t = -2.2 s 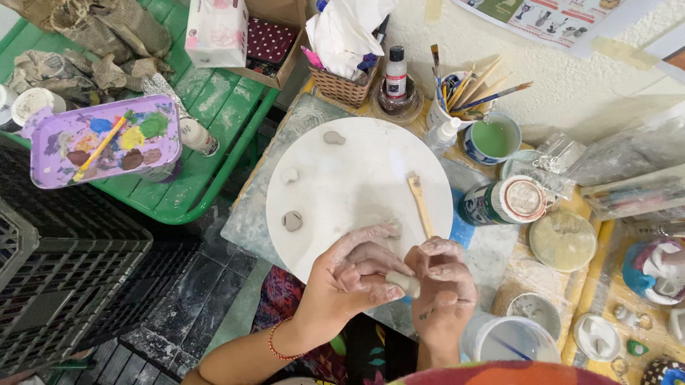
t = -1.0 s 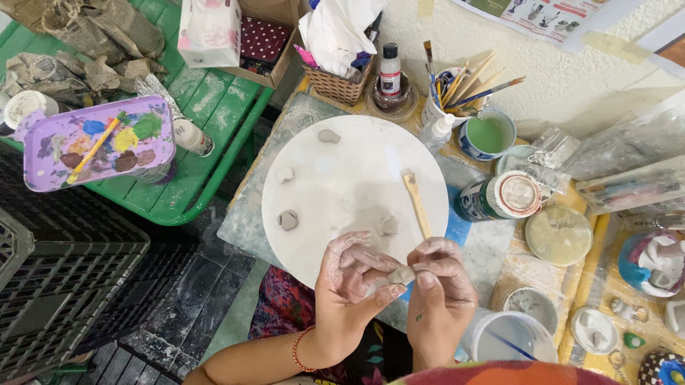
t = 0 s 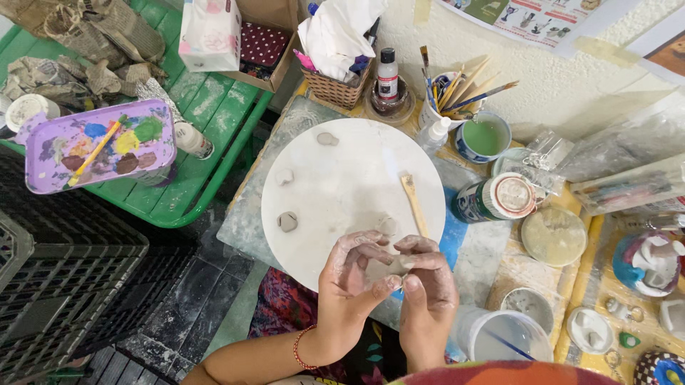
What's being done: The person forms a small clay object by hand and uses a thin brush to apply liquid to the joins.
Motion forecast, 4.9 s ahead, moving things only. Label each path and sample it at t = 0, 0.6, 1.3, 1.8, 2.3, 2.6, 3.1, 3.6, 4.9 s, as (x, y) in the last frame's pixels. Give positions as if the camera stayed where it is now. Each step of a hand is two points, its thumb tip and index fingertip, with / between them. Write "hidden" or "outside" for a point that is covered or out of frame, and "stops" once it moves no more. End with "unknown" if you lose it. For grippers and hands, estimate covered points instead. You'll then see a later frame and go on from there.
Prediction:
small grey oblong clay piece: (397, 267) (414, 276) (412, 280) (408, 305) (407, 299) (406, 288) (400, 285) (407, 293) (412, 281)
left hand: (396, 283)/(376, 236) (407, 282)/(404, 274) (404, 291)/(404, 261) (394, 299)/(401, 287) (389, 321)/(411, 268) (402, 304)/(411, 276) (389, 291)/(393, 231) (396, 306)/(399, 236) (399, 289)/(412, 252)
right hand: (408, 276)/(406, 267) (416, 288)/(423, 276) (431, 295)/(423, 286) (428, 307)/(417, 293) (428, 305)/(418, 293) (433, 301)/(424, 286) (402, 289)/(414, 276) (421, 304)/(419, 285) (454, 309)/(450, 264)

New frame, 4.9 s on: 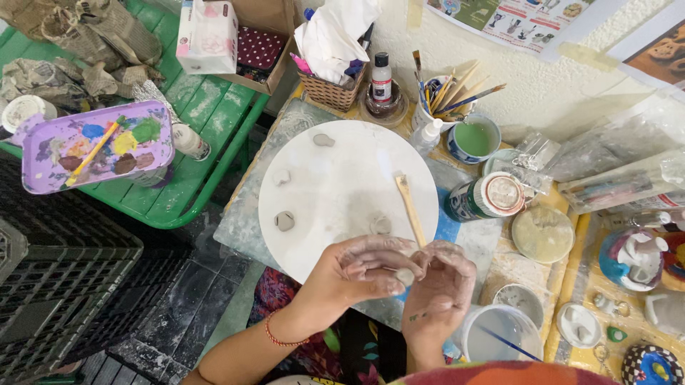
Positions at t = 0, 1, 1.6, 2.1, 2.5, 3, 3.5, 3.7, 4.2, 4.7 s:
small grey oblong clay piece: (405, 277) (391, 290) (401, 277) (382, 280) (385, 279) (389, 277) (393, 273) (394, 275) (382, 272) (383, 271)
left hand: (392, 284)/(404, 249) (382, 314)/(392, 291) (389, 295)/(397, 275) (373, 311)/(388, 281) (377, 293)/(397, 277) (378, 282)/(390, 289) (386, 281)/(392, 285) (385, 285)/(394, 278) (382, 287)/(395, 258) (382, 285)/(386, 262)
right hand: (446, 302)/(442, 260) (399, 306)/(399, 293) (416, 292)/(415, 273) (400, 308)/(397, 276) (421, 282)/(429, 278) (400, 271)/(407, 263) (413, 274)/(410, 267) (418, 275)/(416, 269) (400, 281)/(407, 268) (407, 275)/(407, 264)

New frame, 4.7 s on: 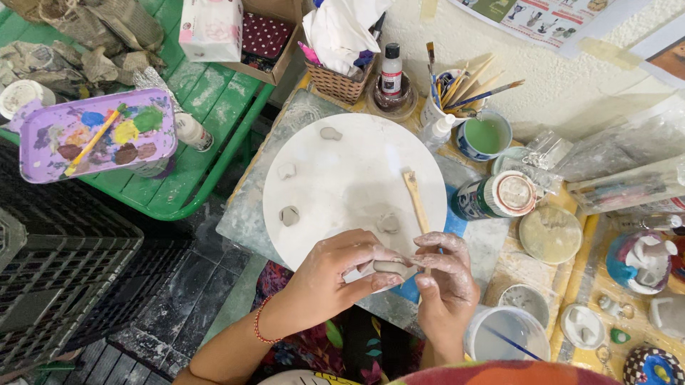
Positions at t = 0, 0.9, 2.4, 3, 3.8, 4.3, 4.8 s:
small grey oblong clay piece: (393, 268) (387, 286) (406, 287) (408, 290) (406, 292) (408, 298) (398, 294)
left hand: (393, 283)/(398, 260) (383, 295)/(395, 277) (401, 302)/(400, 279) (403, 304)/(406, 282) (399, 306)/(391, 263) (401, 309)/(416, 267) (392, 301)/(399, 273)
right hand: (416, 273)/(417, 261) (402, 293)/(406, 284) (426, 298)/(428, 280) (437, 296)/(435, 290) (405, 308)/(413, 280) (410, 312)/(413, 298) (401, 316)/(400, 287)

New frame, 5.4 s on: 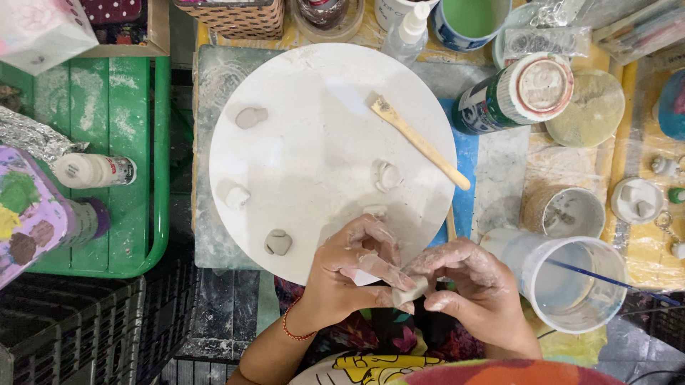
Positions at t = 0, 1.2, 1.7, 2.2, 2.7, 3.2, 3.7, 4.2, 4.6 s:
small grey oblong clay piece: (409, 290) (393, 287) (360, 258) (355, 258) (364, 256) (400, 273) (418, 260) stops
left hand: (399, 308)/(402, 280) (393, 304)/(391, 279) (368, 278)/(364, 248) (368, 276)/(358, 245) (364, 268)/(368, 238) (412, 292)/(414, 256) (426, 277)/(425, 245) stops
right hand: (427, 295)/(430, 265) (463, 280)/(457, 263) (442, 216)/(440, 211) (405, 234)/(411, 224) (429, 254)/(433, 258) (498, 359)/(489, 348) (577, 290)/(612, 288) (557, 288)/(611, 296) (570, 288)/(603, 279)

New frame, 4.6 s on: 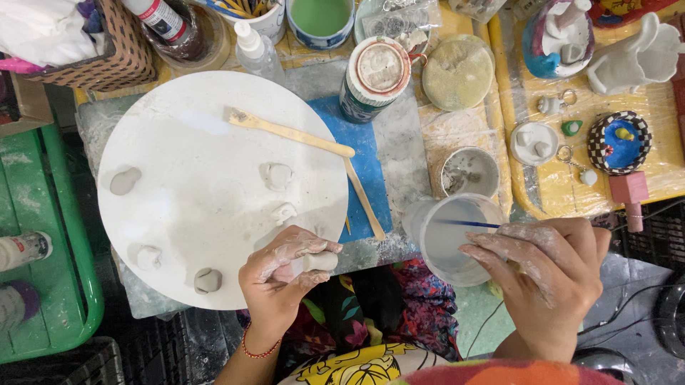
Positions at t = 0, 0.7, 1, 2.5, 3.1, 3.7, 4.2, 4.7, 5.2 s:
small grey oblong clay piece: (319, 261) (319, 261) (319, 261) (259, 265) (277, 264) (270, 265) (285, 263) (292, 253) (288, 248)
left hand: (333, 273)/(320, 246) (333, 272)/(321, 244) (335, 274)/(321, 245) (264, 276)/(255, 247) (288, 268)/(273, 246) (279, 275)/(268, 248) (296, 269)/(284, 244) (302, 260)/(290, 239) (297, 251)/(287, 233)
right hand: (463, 250)/(483, 235) (481, 236)/(483, 217) (475, 239)/(505, 215) (367, 293)/(382, 288) (325, 256)/(323, 250) (324, 247)/(328, 239) (356, 308)/(362, 300) (417, 352)/(419, 341) (352, 312)/(366, 306)

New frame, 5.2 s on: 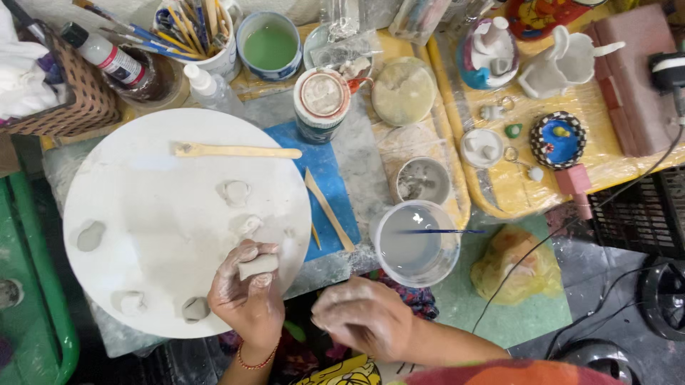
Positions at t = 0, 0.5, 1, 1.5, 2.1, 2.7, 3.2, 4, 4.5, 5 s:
small grey oblong clay piece: (258, 266) (255, 275) (256, 276) (258, 274) (257, 275) (258, 277) (261, 279) (269, 288) (308, 271) (308, 260)
left hand: (266, 268)/(256, 252) (263, 283)/(253, 260) (264, 286)/(255, 259) (267, 283)/(257, 260) (262, 282)/(256, 259) (264, 284)/(254, 260) (265, 286)/(256, 263) (283, 298)/(270, 275) (319, 282)/(307, 259) (314, 267)/(304, 249)
right hand: (323, 321)/(334, 312) (300, 260)/(312, 245) (297, 251)/(300, 235) (298, 286)/(292, 261) (296, 290)/(303, 276) (292, 308)/(301, 288) (291, 327)/(298, 314) (297, 313)/(305, 299) (424, 300)/(424, 243) (399, 269)/(422, 245)

